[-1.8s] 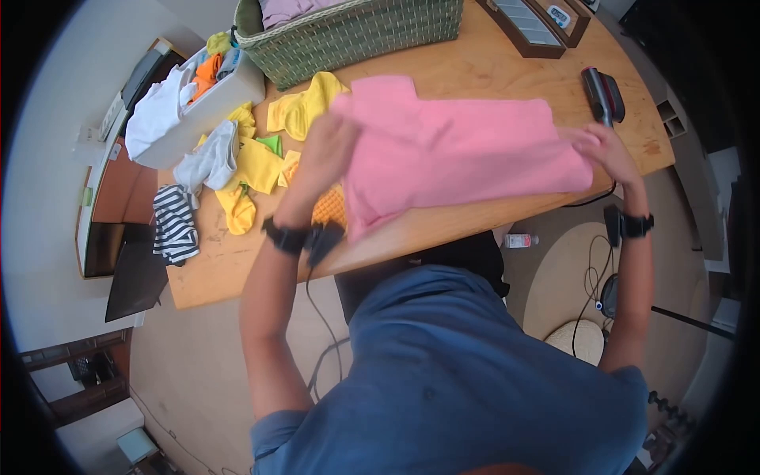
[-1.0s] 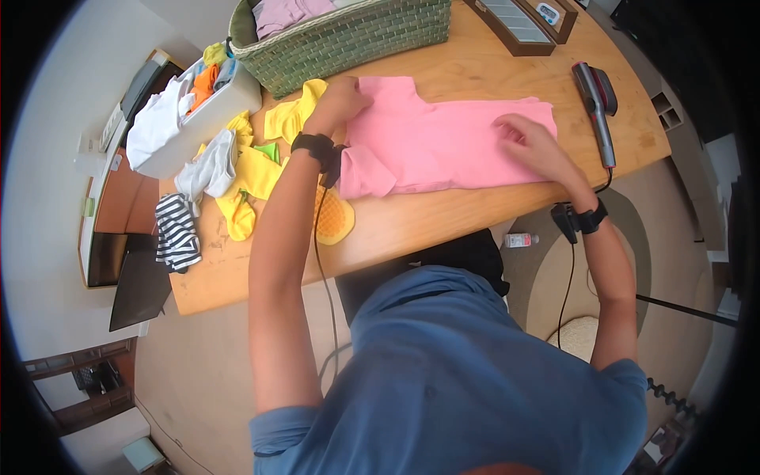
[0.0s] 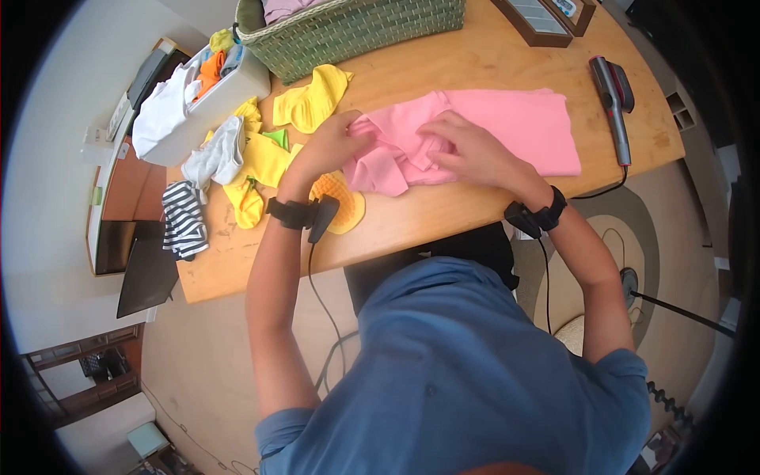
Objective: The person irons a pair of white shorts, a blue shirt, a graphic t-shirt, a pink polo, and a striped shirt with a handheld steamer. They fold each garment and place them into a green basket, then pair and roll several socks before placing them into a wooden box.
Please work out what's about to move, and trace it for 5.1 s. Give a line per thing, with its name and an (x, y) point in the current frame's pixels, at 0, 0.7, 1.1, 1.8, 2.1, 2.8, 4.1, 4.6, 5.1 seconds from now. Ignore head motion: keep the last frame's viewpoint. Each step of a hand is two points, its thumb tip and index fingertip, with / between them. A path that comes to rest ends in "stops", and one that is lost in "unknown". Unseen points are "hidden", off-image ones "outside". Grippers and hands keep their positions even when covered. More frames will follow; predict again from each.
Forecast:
pink polo shirt: (463, 125) (443, 129) (432, 152) (467, 158) (448, 150) outside (290, 5) stops
gray burger graphic t-shirt: (217, 154) (217, 154) (217, 154) (217, 154) (217, 154) (217, 154) (316, 53) (433, 109) (415, 101)
left hand: (376, 139)/(367, 134) (329, 126)/(326, 88) (389, 110)/(393, 60) (422, 143)/(415, 136) (403, 124)/(400, 114) (311, 104)/(332, 106) (257, 124)/(269, 106) (373, 146)/(372, 131) (328, 85)/(328, 82)
right hand: (437, 157)/(426, 134) (401, 167)/(389, 137) (458, 141)/(440, 134) (474, 130)/(479, 90) (443, 108)/(422, 93) outside outside (524, 96)/(519, 77) (513, 90)/(509, 89)

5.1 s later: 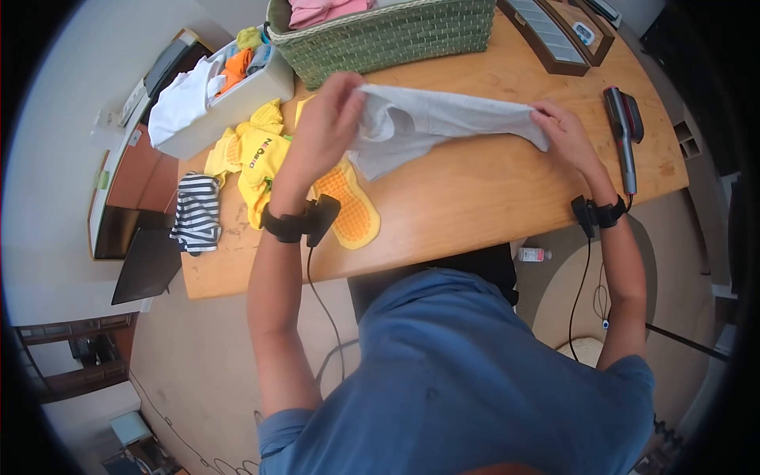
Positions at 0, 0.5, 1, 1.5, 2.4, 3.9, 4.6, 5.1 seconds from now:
gray burger graphic t-shirt: (439, 119) (444, 155) (449, 156) (481, 46) (469, 155) (474, 163) stops
left hand: (362, 96)/(362, 92) (368, 126)/(372, 121) (366, 152)/(361, 137) outside (403, 179)/(403, 150) (397, 167)/(386, 134) (396, 169)/(385, 134) unknown
right hand: (534, 116)/(529, 114) (516, 136)/(518, 120) (535, 138)/(529, 131) (649, 28)/(633, 19) (533, 171)/(529, 148) (522, 96)/(523, 83) (525, 69)/(525, 55) (520, 80)/(524, 72)

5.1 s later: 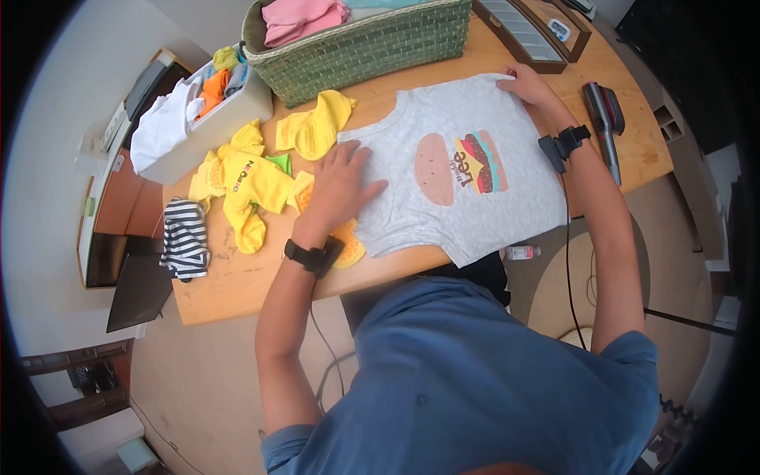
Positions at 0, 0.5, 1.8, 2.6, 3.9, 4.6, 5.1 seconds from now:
gray and pink handheld steamer: (603, 121) (603, 121) (574, 110) (529, 95) (403, 225) (595, 144) (588, 126)
right hand: (498, 83)/(501, 75) (501, 71)/(498, 54) (613, 158)/(592, 152) (543, 122)/(538, 125) (460, 270)/(446, 251) (594, 189)/(598, 182) (560, 214)/(552, 190)

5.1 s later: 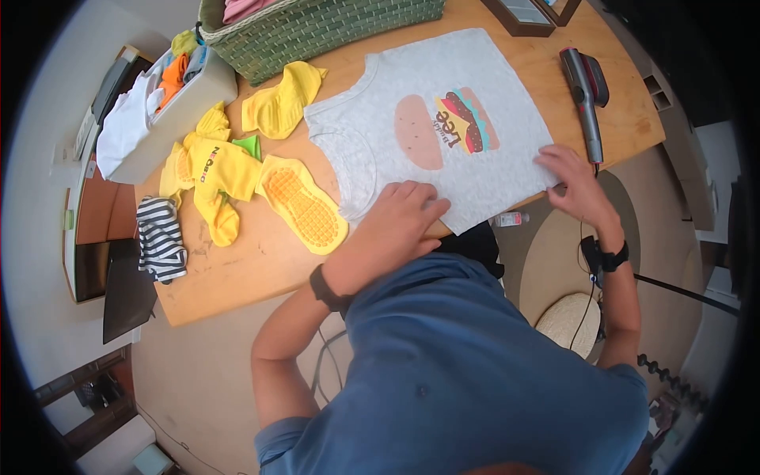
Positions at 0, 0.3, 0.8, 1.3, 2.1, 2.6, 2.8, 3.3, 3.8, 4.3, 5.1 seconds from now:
gray burger graphic t-shirt: (442, 128) (449, 144) (508, 147) (467, 144) (478, 140) (464, 137) (461, 136) (444, 142) (444, 140) (449, 151) (457, 134)
gray and pink handheld steamer: (584, 91) (584, 91) (584, 91) (584, 91) (584, 91) (588, 87) (601, 85) (439, 76) (513, 64) (443, 105) (426, 198)
left hand: (436, 235)/(445, 209) (439, 240)/(447, 226) (424, 138)/(419, 100) (359, 132)/(359, 104) (373, 148)/(375, 131) (348, 146)/(346, 129) (343, 142)/(342, 127) (337, 140)/(337, 124) stops
right hand: (556, 184)/(547, 158) (559, 201)/(552, 188) (657, 79)/(648, 52) (507, 49)/(495, 37) (576, 166)/(576, 162) (596, 134)/(596, 127) (621, 144)/(612, 130) (488, 128)/(473, 123) (543, 124)/(533, 114) (495, 178)/(486, 166) (496, 267)/(476, 237)

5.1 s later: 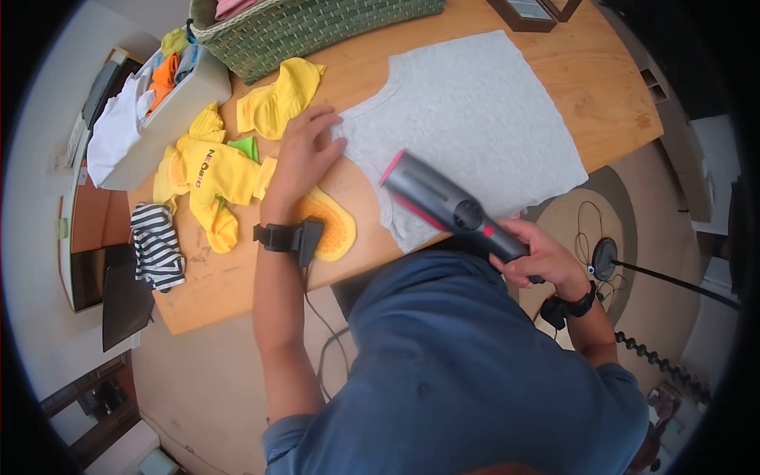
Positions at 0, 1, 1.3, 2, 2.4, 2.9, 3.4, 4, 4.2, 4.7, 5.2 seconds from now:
gray burger graphic t-shirt: (463, 133) (472, 134) (464, 131) (460, 125) (451, 113) (415, 124) (425, 139) (464, 149) (469, 149) (332, 67) outside
gray and pink handheld steamer: (449, 209) (591, 78) stops
left hand: (340, 143)/(338, 121) (433, 241)/(442, 216) (429, 251)/(440, 221) (367, 169)/(365, 148) (344, 139)/(333, 123) (295, 101)/(287, 85) (396, 85)/(390, 53) (415, 146)/(395, 146) (426, 134)/(422, 124) (272, 91)/(263, 77) (239, 128)/(247, 120)
right hand: (506, 270)/(485, 239) (595, 126)/(600, 106) (571, 196)/(564, 175) (558, 80)/(550, 76) (527, 60)/(526, 46) (469, 163)/(449, 147) (454, 128)/(428, 128) (509, 154)/(512, 113) (467, 115)/(469, 66) (333, 22)/(317, 17) unknown

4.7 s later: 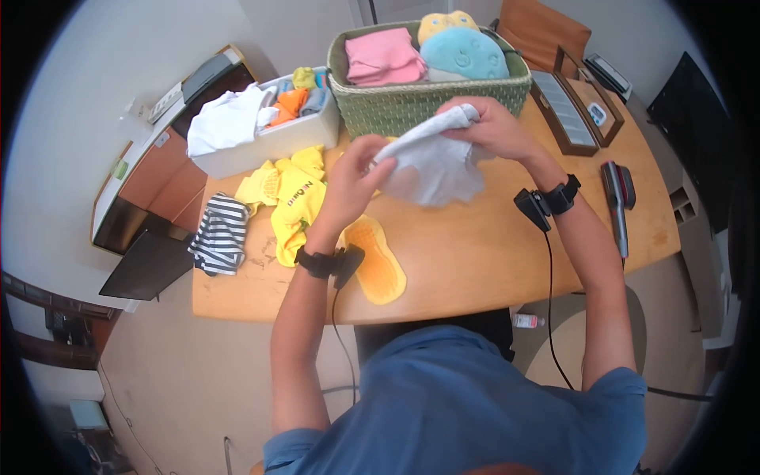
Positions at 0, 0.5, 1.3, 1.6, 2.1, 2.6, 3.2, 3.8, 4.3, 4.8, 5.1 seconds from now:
gray burger graphic t-shirt: (433, 160) (371, 30) (373, 58) stops
navy and white striped shirt: (220, 234) (220, 234) (220, 234) (229, 232) (360, 189) (492, 236) (503, 258) (521, 257) (525, 258) (510, 272) (506, 270)
left hand: (391, 161)/(386, 148) (347, 175)/(353, 172) (281, 183)/(280, 178) (219, 217)/(214, 217) (352, 81)/(355, 83) (428, 219)/(419, 208) (412, 178)/(414, 171) (467, 150)/(470, 131) (480, 291)/(487, 275) (483, 297)/(488, 284) (456, 263)/(450, 244)
right hand: (445, 132)/(436, 124) outside (394, 197)/(389, 194) (426, 244)/(422, 242) (400, 256)/(384, 204) (538, 231)/(528, 215) (577, 264)/(570, 228) (583, 236)/(578, 227) (593, 248)/(593, 234) (455, 180)/(462, 167) (485, 160)/(482, 155)

